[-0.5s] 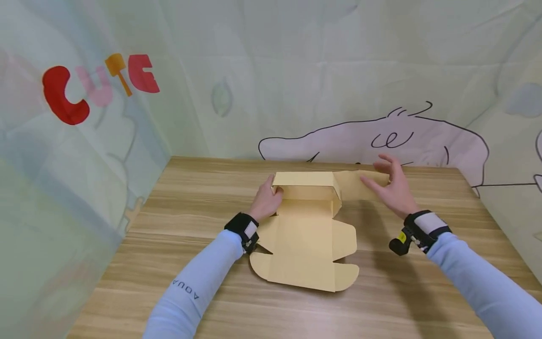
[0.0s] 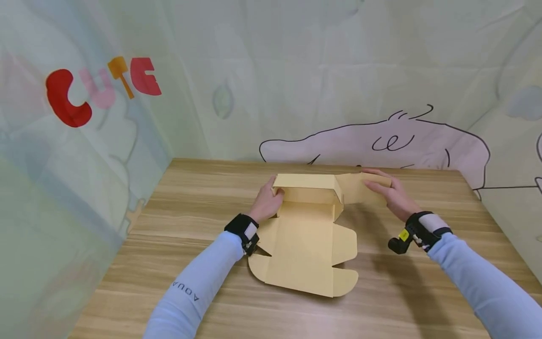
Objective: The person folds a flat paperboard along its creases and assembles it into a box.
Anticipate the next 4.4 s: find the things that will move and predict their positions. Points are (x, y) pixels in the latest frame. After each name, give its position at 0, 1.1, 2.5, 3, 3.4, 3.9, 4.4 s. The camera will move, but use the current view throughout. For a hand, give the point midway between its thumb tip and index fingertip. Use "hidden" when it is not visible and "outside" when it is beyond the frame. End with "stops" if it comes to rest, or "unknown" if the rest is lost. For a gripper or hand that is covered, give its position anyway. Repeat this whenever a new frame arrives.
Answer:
right hand: (367, 176) (362, 182) (346, 211) (352, 184) (351, 179) (350, 179) (347, 182)

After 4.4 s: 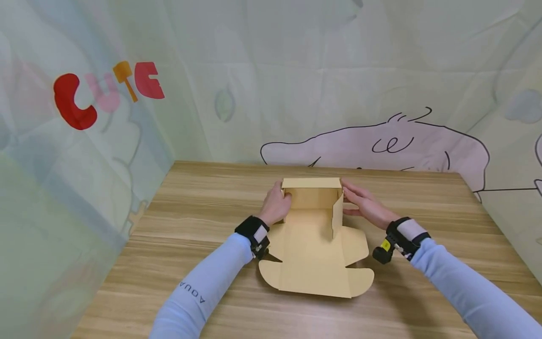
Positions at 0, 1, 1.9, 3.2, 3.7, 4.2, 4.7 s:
tan folding paperboard box: (314, 233) (328, 235) (334, 234) (345, 237) (341, 237) (345, 239) (341, 237)
left hand: (292, 185) (298, 195) (300, 195) stops

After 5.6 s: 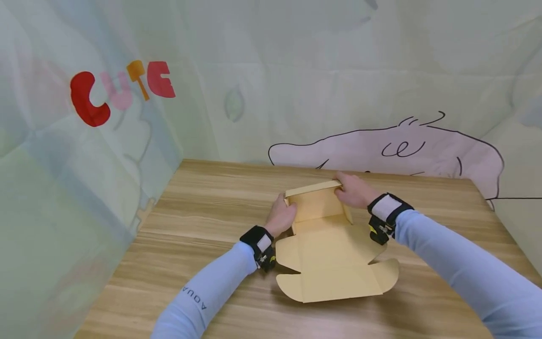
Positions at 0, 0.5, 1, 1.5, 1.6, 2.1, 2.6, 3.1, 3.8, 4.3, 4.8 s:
tan folding paperboard box: (329, 239) (327, 237) (330, 238) (331, 239) (330, 239) (327, 248) (328, 251) (321, 235) (313, 205) (317, 198) (317, 199)
left hand: (295, 196) (291, 195) (294, 195) (293, 196) (294, 196) (301, 201) (307, 202) (292, 190) (287, 187) (292, 187) (301, 201)
right hand: (339, 183) (338, 187) (343, 185) (341, 188) (343, 189) (341, 193) (344, 202) (352, 200) (355, 198) (355, 207) (351, 210)

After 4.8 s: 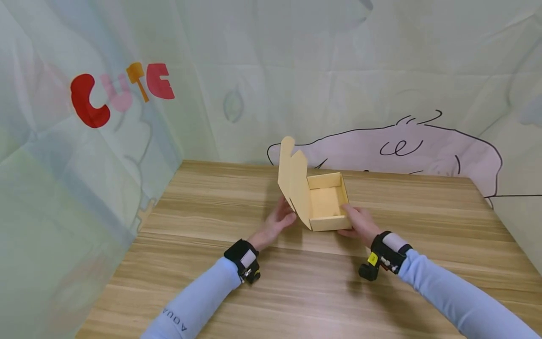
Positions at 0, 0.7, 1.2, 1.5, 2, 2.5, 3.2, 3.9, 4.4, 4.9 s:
tan folding paperboard box: (315, 198) (311, 192) (304, 189) (305, 196) (312, 202) (314, 206) stops
left hand: (299, 200) (297, 193) (284, 186) (283, 184) (293, 184) (295, 192) (294, 221) (291, 216) (287, 180) (292, 177)
right hand: (349, 209) (336, 215) (355, 194) (357, 186) (344, 200) (344, 203) (339, 218) (343, 214) (351, 187) (351, 182)

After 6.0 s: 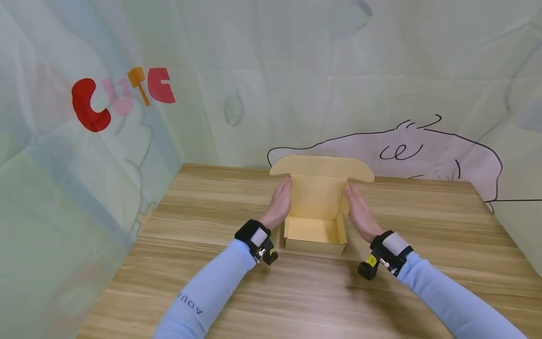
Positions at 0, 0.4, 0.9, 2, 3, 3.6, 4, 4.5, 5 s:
tan folding paperboard box: (317, 205) (316, 206) (316, 207) (316, 213) (316, 220) (316, 222) (316, 225) (316, 230) (315, 233)
left hand: (295, 177) (295, 177) (301, 184) (297, 195) (296, 201) (300, 214) (299, 220) (298, 227) (297, 233)
right hand: (354, 186) (348, 183) (344, 188) (350, 197) (350, 205) (345, 214) (344, 223) (342, 233) (341, 241)

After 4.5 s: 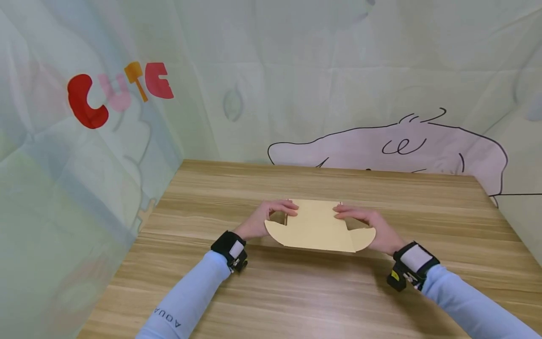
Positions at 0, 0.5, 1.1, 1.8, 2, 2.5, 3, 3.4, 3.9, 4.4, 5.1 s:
left hand: (298, 223) (298, 230) (286, 215) (295, 203) (302, 213) (306, 219) (301, 207) (306, 209) (307, 210) (308, 216) (307, 216)
right hand: (343, 229) (342, 237) (359, 222) (344, 209) (338, 211) (335, 214) (338, 211) (336, 214) (335, 215) (334, 219) (335, 221)

